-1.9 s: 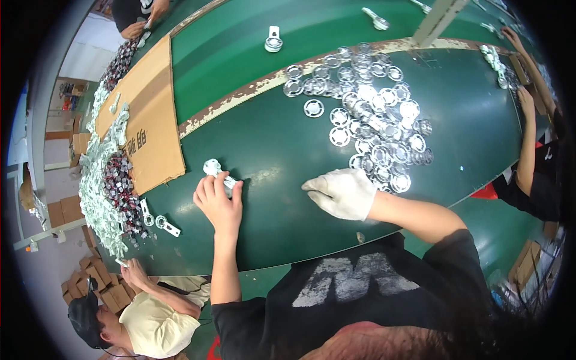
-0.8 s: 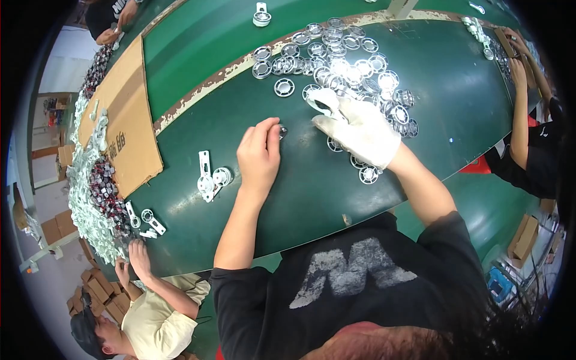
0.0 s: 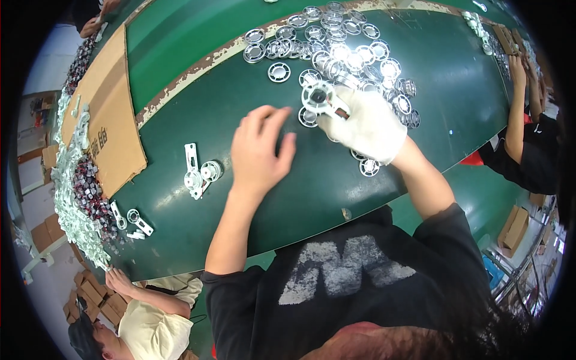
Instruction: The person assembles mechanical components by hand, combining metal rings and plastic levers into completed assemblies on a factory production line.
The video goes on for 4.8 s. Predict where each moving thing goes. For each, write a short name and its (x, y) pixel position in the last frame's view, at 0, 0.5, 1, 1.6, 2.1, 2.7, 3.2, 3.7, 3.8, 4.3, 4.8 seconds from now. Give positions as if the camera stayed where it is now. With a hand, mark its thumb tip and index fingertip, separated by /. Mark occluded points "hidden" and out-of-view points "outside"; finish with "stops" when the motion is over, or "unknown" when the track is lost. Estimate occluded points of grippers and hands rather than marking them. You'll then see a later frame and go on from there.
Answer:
white plastic lever: (323, 100) (326, 91) (322, 96) (318, 120) (312, 157) (314, 159) (317, 156) (298, 158) (299, 164) (196, 51) (214, 10)
chrome spoked ring: (309, 116) (292, 120) (282, 125) (278, 137) (299, 157) (300, 157) (305, 159) (251, 117) (238, 108) (178, 66) (221, 13)
left hand: (284, 135)/(284, 113) (285, 139)/(282, 120) (294, 139)/(282, 111) (289, 148)/(276, 116) (324, 175)/(301, 139) (317, 174)/(301, 135) (312, 170)/(305, 134) (305, 167)/(310, 142) (308, 172)/(311, 146) (171, 62)/(181, 67) (217, 184)/(202, 163)
right hand: (323, 119)/(328, 111) (322, 110)/(332, 104) (318, 117)/(326, 107) (329, 137)/(323, 126) (329, 170)/(322, 159) (325, 178)/(324, 168) (308, 172)/(321, 173) (292, 177)/(297, 158) (293, 177)/(301, 157) (306, 139)/(299, 108) (308, 137)/(302, 122)

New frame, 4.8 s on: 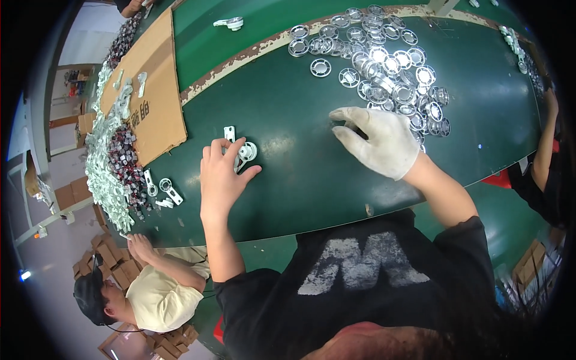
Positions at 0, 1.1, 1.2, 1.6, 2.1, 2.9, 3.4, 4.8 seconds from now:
white plastic lever: (245, 154) (354, 96) (353, 101) (344, 129) (348, 134) (331, 147) (329, 146) (276, 4)
white plastic lever: (229, 137) (229, 137) (229, 137) (229, 137) (229, 137) (229, 137) (229, 137) (251, 144)
chrome spoked ring: (320, 67) (305, 107) (304, 109) (332, 128) (333, 133) hidden hidden (282, 6)
left hand: (251, 165)/(240, 144) (314, 117)/(304, 107) (312, 121)/(305, 109) (335, 142)/(332, 122) (334, 147)/(327, 131) (340, 160)/(335, 135) (340, 156)/(332, 137) (258, 157)/(245, 141)
right hand: (342, 132)/(338, 117) (349, 106)/(356, 80) (352, 111)/(358, 92) (350, 135)/(347, 120) (345, 146)/(351, 131) (330, 154)/(342, 146) (330, 155)/(335, 146) (372, 330)/(344, 341)

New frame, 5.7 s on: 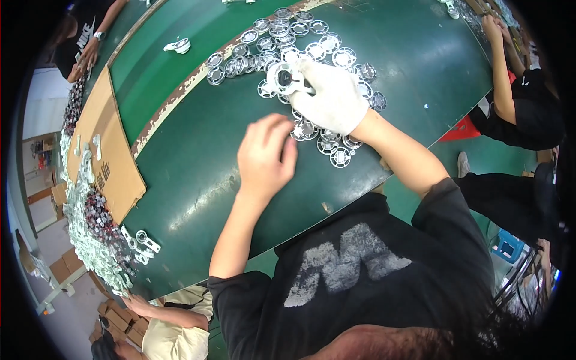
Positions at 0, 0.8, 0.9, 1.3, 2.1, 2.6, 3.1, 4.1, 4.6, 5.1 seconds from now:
white plastic lever: (290, 80) (263, 109) (260, 113) (255, 150) (252, 155) (247, 160) (239, 175) (166, 34) stops
white plastic lever: hidden hidden hidden hidden hidden (110, 121) (110, 121) (120, 110) (148, 91) (281, 71)
chrome spoked ring: (301, 130) (229, 135) (229, 136) (248, 155) (248, 155) (247, 171) (206, 113) (158, 37) stops
left hand: (289, 136)/(286, 120) (237, 145)/(237, 136) (242, 144)/(234, 136) (268, 163)/(250, 148) (273, 164)/(257, 153) (276, 179)/(257, 183) (280, 179)/(273, 158) (142, 79)/(141, 77) (149, 90)/(141, 84) (300, 152)/(294, 135)
right hand: (293, 90)/(288, 78) (284, 109)/(289, 99) (282, 115)/(288, 105) (286, 145)/(285, 134) (277, 157)/(273, 141) (281, 177)/(282, 168) (277, 185)/(268, 172) (271, 185)/(257, 153) (274, 168)/(252, 135) (287, 93)/(283, 72)

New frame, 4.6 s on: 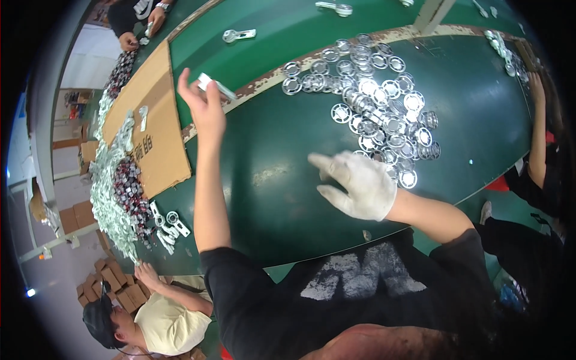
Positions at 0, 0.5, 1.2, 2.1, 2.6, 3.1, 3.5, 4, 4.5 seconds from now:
white plastic lever: (216, 87) (378, 123) (339, 163) (319, 185) (322, 179) (324, 179) (334, 185) (329, 192) (321, 207)
chrome spoked ring: (355, 161) (355, 161) (310, 174) (309, 183) (310, 176) (312, 178) (323, 194) (326, 200) (284, 136)
left hand: (211, 82)/(202, 73) (352, 179)/(351, 164) (317, 175)/(308, 159) (330, 190)/(315, 162) (319, 182)/(310, 156) (320, 184)/(310, 160) (324, 193)/(321, 175) (333, 207)/(329, 179) (327, 218)/(335, 188)
right hand: (328, 192)/(316, 158) (356, 124)/(355, 102) (339, 161)/(331, 138) (325, 189)/(322, 169) (324, 181)/(319, 160) (326, 183)/(320, 159) (330, 194)/(332, 170) (321, 209)/(326, 198) (321, 212)/(328, 200)

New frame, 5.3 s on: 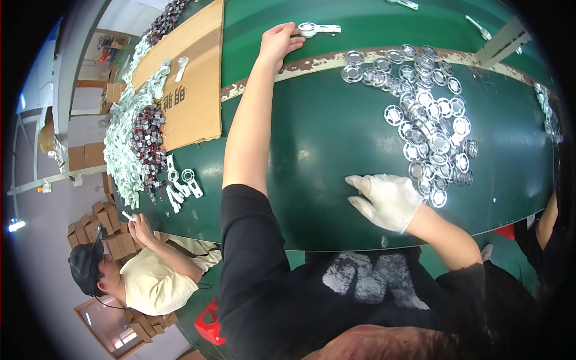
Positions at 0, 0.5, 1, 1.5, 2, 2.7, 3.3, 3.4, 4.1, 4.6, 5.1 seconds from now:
white plastic lever: (319, 30) (353, 22) (353, 22) (353, 22) (353, 22) (353, 22) hidden hidden hidden hidden hidden
white plastic lever: (182, 67) (187, 66) (234, 53) (440, 132) (409, 140) (381, 158) (369, 170) (367, 170) (369, 171) (388, 155) (384, 171)
chrome spoked ring: (307, 30) (342, 22) (342, 22) (342, 22) (342, 22) hidden hidden hidden hidden hidden hidden
chrome spoked ring: (393, 115) (393, 115) (393, 115) (395, 113) (351, 135) (350, 139) (351, 139) (351, 139) (351, 139) (348, 139) (365, 164)
left hand: (292, 23)/(295, 25) (186, 75)/(167, 76) (221, 63)/(221, 69) (393, 146)/(399, 134) (357, 150)/(353, 139) (341, 145)/(343, 133) (358, 168)/(358, 150) (358, 169)/(358, 151) (360, 167)/(358, 153) (350, 149)/(356, 131) (367, 175)/(370, 159)
right hand: (356, 200)/(353, 181) (354, 199)/(350, 184) (354, 197)/(351, 177) (413, 130)/(415, 109) (404, 138)/(401, 116) (384, 163)/(382, 141) (371, 173)/(372, 159) (371, 174)/(371, 160) (372, 173)/(372, 161) (391, 157)/(392, 152) (378, 172)/(380, 159)

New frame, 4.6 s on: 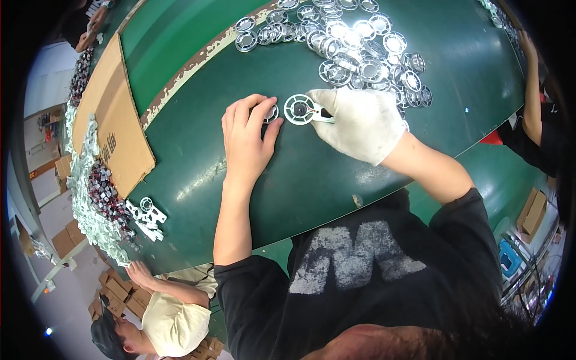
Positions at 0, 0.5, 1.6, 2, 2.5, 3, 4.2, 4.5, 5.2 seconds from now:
white plastic lever: (306, 111) (307, 132) (312, 144) (313, 147) (302, 155) (275, 126) outside stops
chrome spoked ring: (269, 112) (293, 132) (297, 146) (299, 149) (301, 164) (249, 124) hidden hidden hidden
bunch of white plastic levers: (146, 218) (146, 218) (146, 218) (146, 218) (146, 218) (146, 218) (167, 189) (196, 147) (200, 164)
left hand: (277, 123)/(272, 101) (303, 143)/(293, 125) (311, 154)/(292, 136) (314, 158)/(294, 140) (314, 183)/(307, 122) (235, 101)/(264, 95) (165, 183)/(157, 181) (204, 144)/(196, 142) (323, 119)/(317, 98)
right hand: (319, 111)/(319, 105) (312, 134)/(310, 120) (316, 147)/(314, 125) (321, 158)/(314, 141) (297, 174)/(302, 166) (296, 157)/(293, 141) (305, 168)/(299, 159) (300, 169)/(295, 158) (340, 70)/(332, 39)

